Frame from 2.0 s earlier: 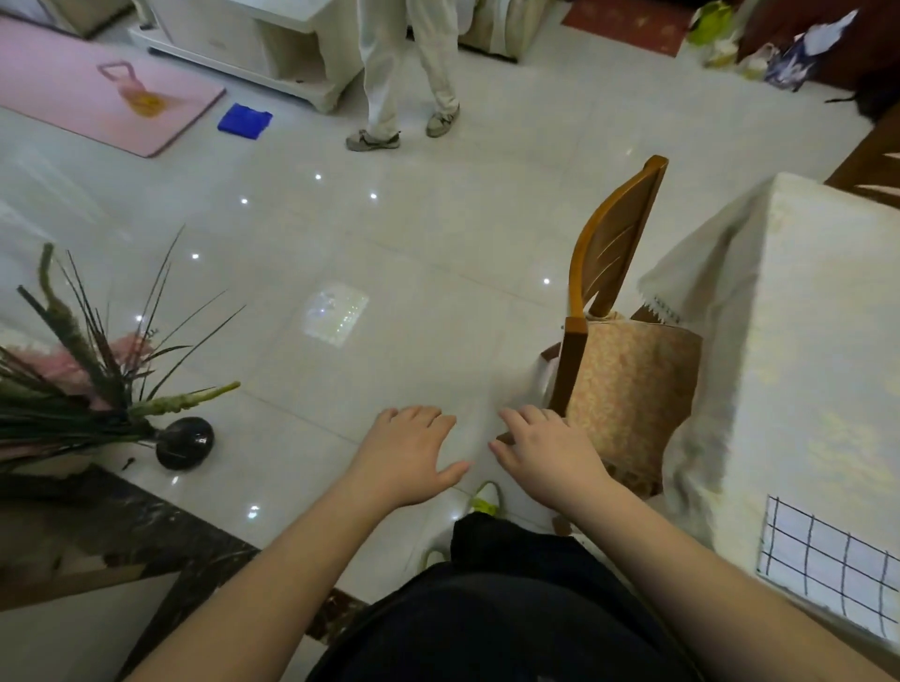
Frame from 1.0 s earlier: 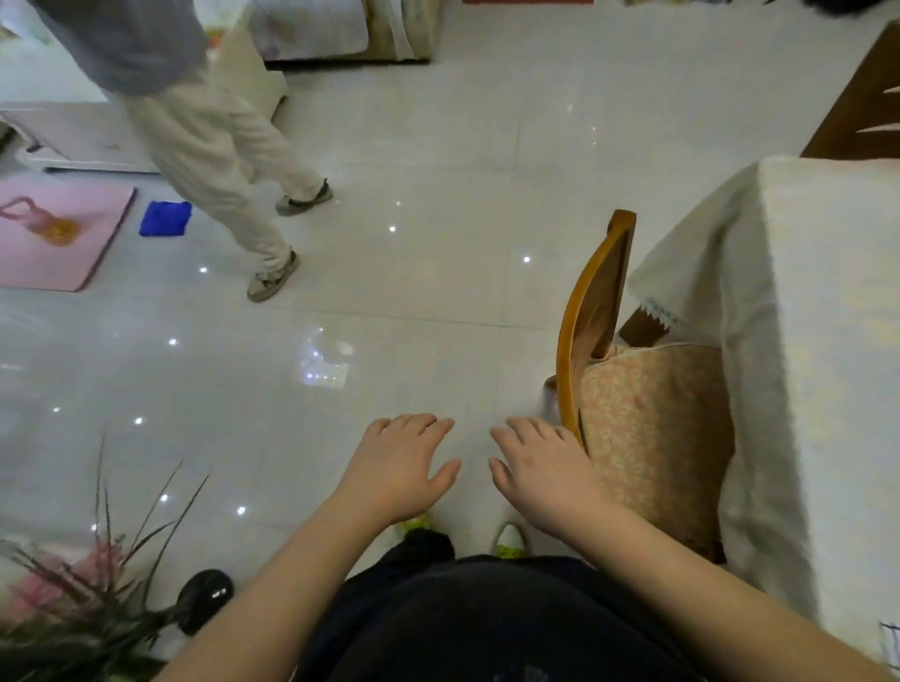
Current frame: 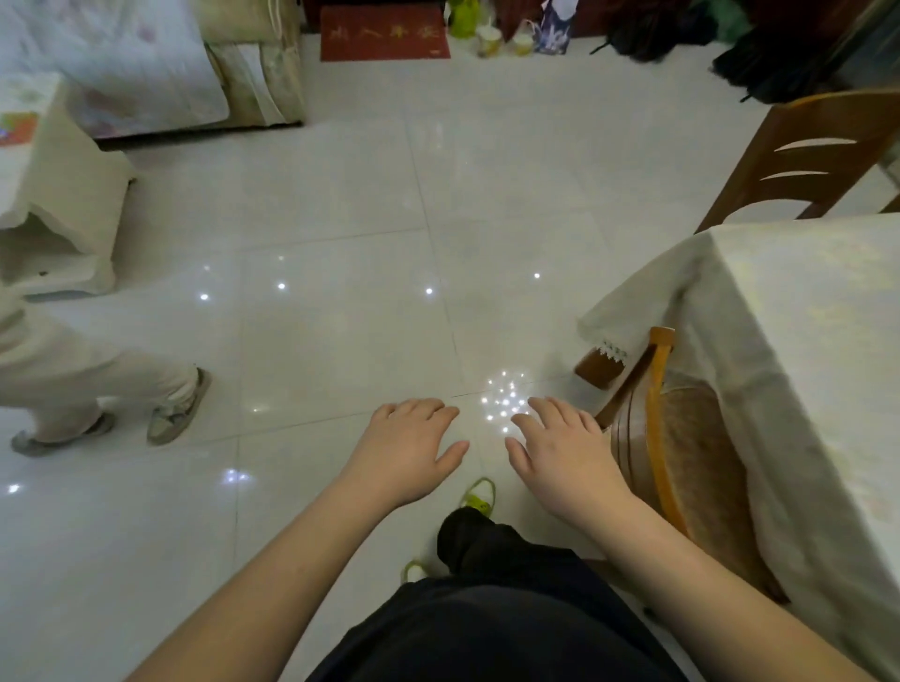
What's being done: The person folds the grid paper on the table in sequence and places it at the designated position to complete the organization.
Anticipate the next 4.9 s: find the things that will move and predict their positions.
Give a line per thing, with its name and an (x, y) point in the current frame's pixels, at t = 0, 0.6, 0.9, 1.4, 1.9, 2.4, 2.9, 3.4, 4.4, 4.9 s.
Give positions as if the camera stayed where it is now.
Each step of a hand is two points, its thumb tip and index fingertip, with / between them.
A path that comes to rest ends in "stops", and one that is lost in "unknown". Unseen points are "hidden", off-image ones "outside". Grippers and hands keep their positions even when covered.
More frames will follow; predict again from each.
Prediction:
left hand: (466, 437)/(457, 400) (522, 201)/(516, 185) (538, 85)/(536, 85) outside outside outside outside outside outside outside
right hand: (507, 439)/(514, 414) (560, 214)/(564, 207) (561, 106)/(571, 105) outside/(617, 4) outside outside outside outside outside outside

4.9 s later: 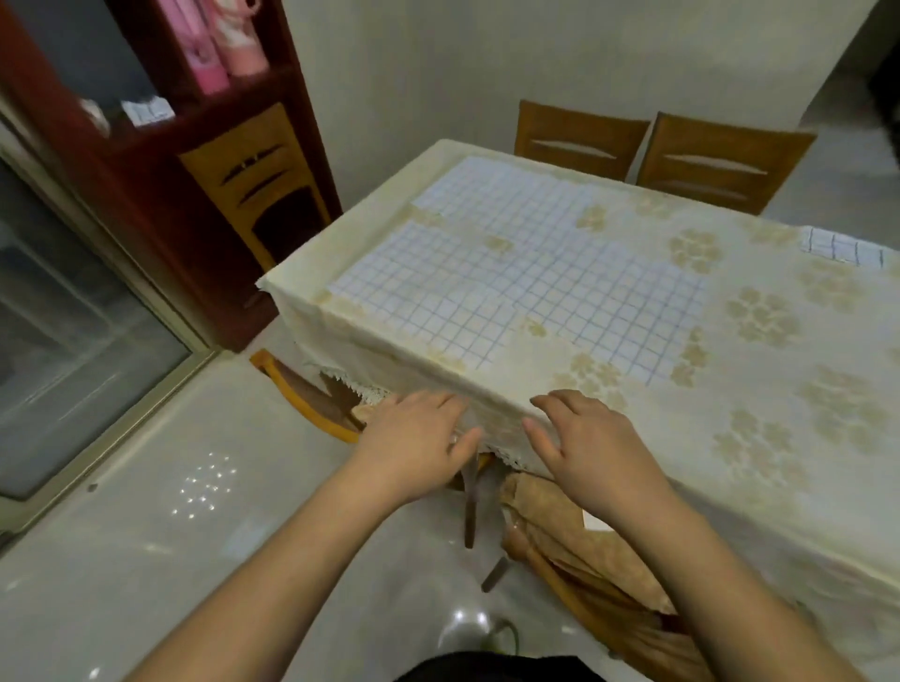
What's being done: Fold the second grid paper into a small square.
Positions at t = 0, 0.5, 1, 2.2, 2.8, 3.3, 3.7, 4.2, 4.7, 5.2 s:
white grid paper with black lines: (609, 298) (609, 298) (609, 298) (561, 326) (526, 331) (548, 336) (571, 369) (568, 386) stops
left hand: (485, 424)/(471, 394) (484, 321)/(484, 298) (483, 299)/(491, 279) (472, 305)/(467, 318) (447, 274)/(445, 276) (533, 324)/(547, 320) (566, 349)/(573, 351) (523, 336)/(522, 332) (528, 340)/(517, 344) (525, 328)/(521, 333)
right hand: (524, 419)/(529, 398) (543, 350)/(551, 337) (512, 318)/(529, 307) (481, 351)/(498, 346) (498, 345)/(493, 347) (545, 286)/(532, 319) (619, 346)/(631, 349) (625, 370)/(633, 373) (621, 365)/(629, 382) (626, 360)/(629, 370)

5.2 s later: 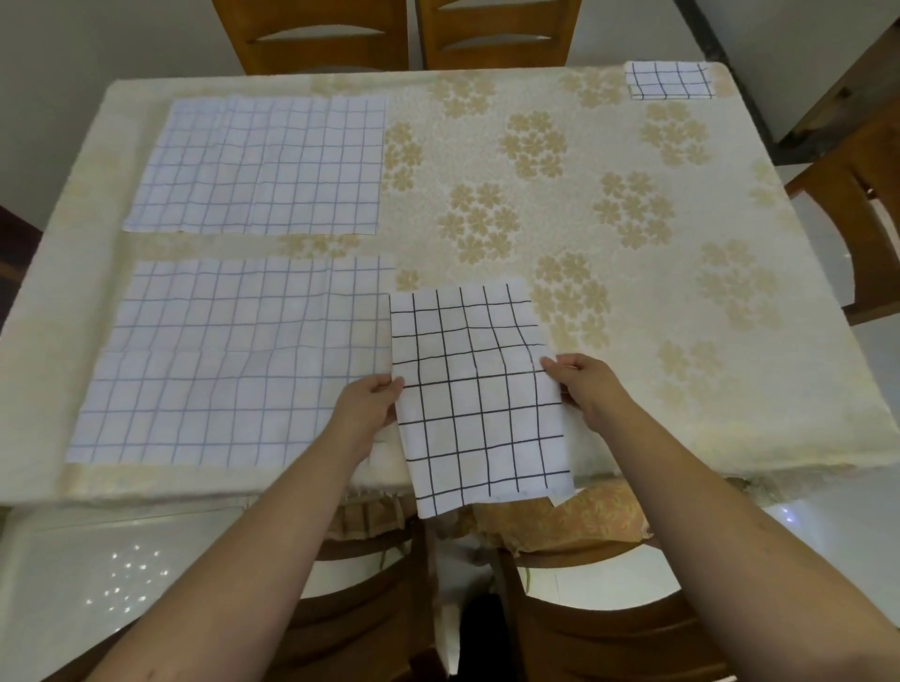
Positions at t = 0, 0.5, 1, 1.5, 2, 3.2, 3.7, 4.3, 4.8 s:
white grid paper with black lines: (478, 394) (474, 371) (479, 306) (466, 391) (449, 401) (438, 410) (422, 405) (407, 334) (424, 402)
left hand: (401, 381)/(398, 380) (395, 354)/(388, 336) (383, 278)/(386, 267) (374, 405)/(384, 402) (362, 429)/(360, 416) (357, 396)/(357, 391) (341, 380)/(343, 377) (323, 297)/(327, 297) (362, 426)/(367, 426)
right hand: (539, 361)/(546, 366) (555, 323)/(549, 312) (569, 294)/(566, 282) (519, 472)/(522, 456) (494, 418)/(493, 396) (447, 314)/(442, 308) (440, 363)/(442, 332) (474, 290)/(472, 294) (490, 427)/(488, 427)

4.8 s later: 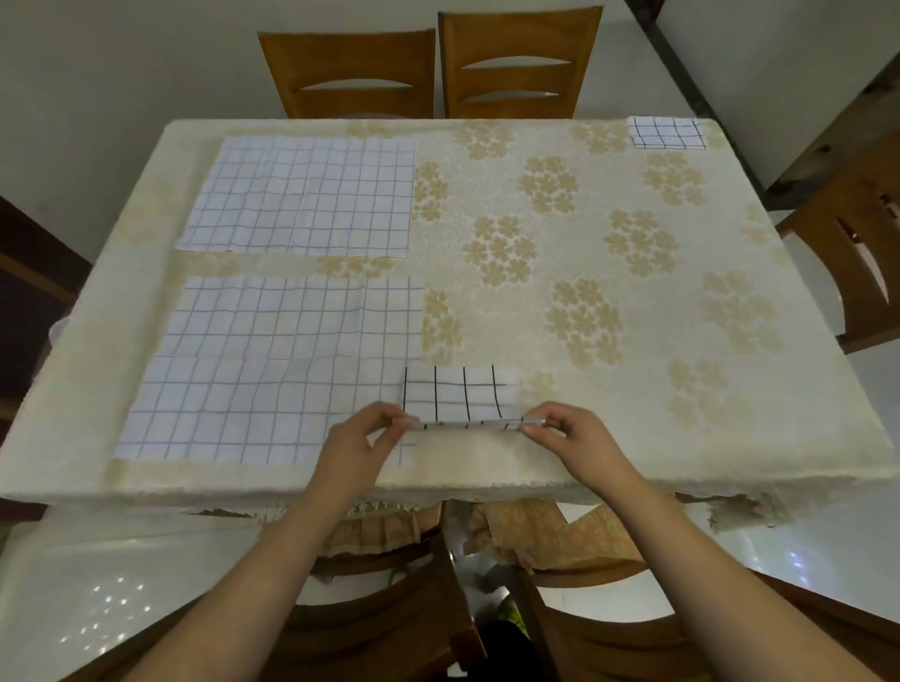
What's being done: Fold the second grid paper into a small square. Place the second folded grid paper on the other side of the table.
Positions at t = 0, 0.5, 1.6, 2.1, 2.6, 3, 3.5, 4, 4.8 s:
white grid paper with black lines: (461, 401) (458, 424) (459, 423) (457, 415) (401, 458) (441, 499) (678, 646) outside outside
left hand: (406, 421)/(410, 421) (403, 409)/(403, 406) (412, 422)/(406, 418) (409, 415)/(408, 388) (331, 438)/(334, 424) (375, 451)/(374, 446) (596, 566)/(596, 553) outside outside
right hand: (521, 426)/(518, 427) (513, 418)/(516, 422) (498, 434)/(510, 414) (483, 420)/(522, 395) (453, 448)/(446, 440) (496, 494)/(493, 500) (791, 678)/(766, 655) outside outside

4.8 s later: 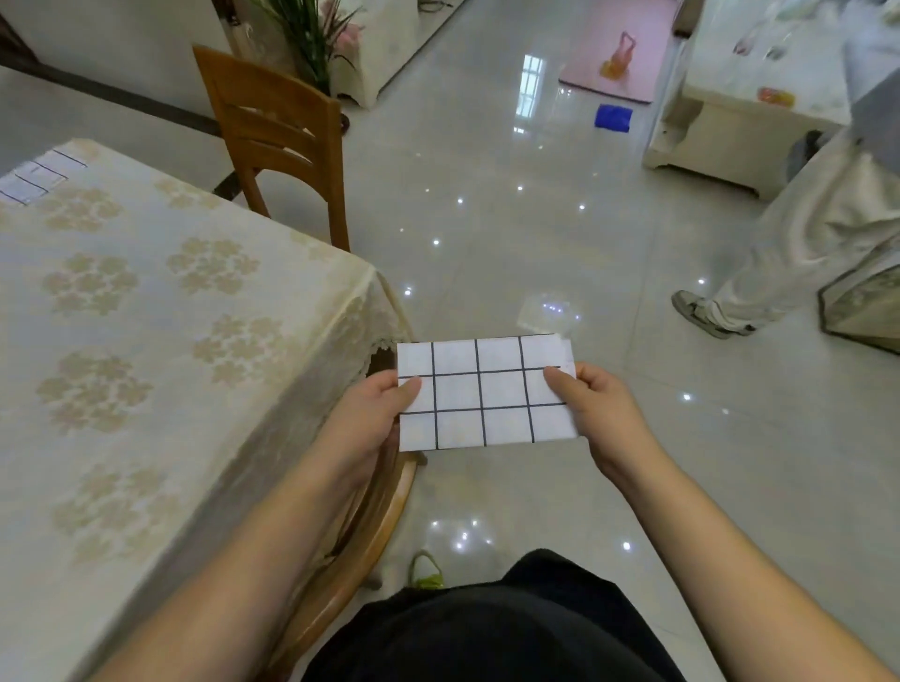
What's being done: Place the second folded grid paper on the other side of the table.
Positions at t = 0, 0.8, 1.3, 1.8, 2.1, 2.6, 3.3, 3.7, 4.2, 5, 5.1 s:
white grid paper with black lines: (487, 391) (588, 265) (530, 210) (483, 127) (466, 86) (437, 47) (330, 3) outside outside outside outside
left hand: (417, 378)/(431, 376) (528, 249)/(536, 257) (477, 208)/(483, 217) (426, 124)/(435, 131) (414, 80)/(421, 87) (395, 50)/(402, 52) (294, 2)/(302, 14) outside outside outside outside
right hand: (549, 373)/(539, 380) (636, 254)/(627, 260) (569, 189)/(564, 198) (517, 100)/(515, 115) (498, 64)/(492, 74) (461, 28)/(454, 32) outside outside outside outside outside

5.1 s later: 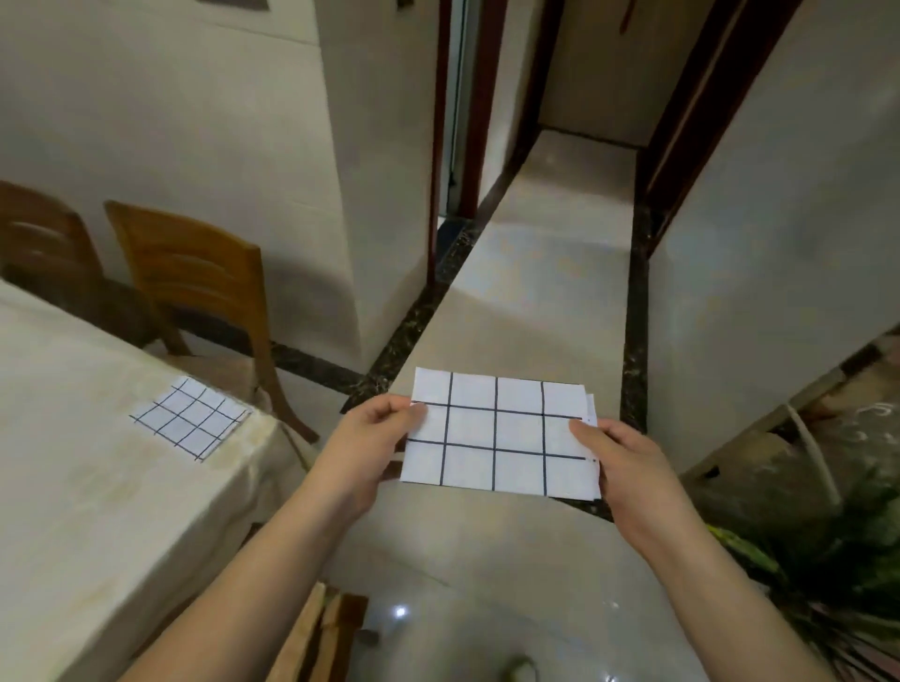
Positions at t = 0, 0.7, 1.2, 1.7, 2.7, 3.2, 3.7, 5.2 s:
white grid paper with black lines: (501, 433) (461, 319) (337, 312) (258, 301) (212, 336) (195, 387) (193, 406) (204, 427)
left hand: (423, 406)/(429, 415) (397, 317)/(403, 325) (275, 327)/(286, 335) (199, 324)/(211, 330) (213, 379)/(222, 380) (214, 423)/(214, 431) (223, 435)/(223, 436) (225, 412)/(198, 455)
right hand: (569, 425)/(563, 429) (502, 290)/(495, 297) (367, 277)/(365, 284) (279, 266)/(279, 273) (186, 305)/(191, 312) (153, 359)/(162, 362) (150, 393)/(150, 393) (198, 416)/(165, 443)

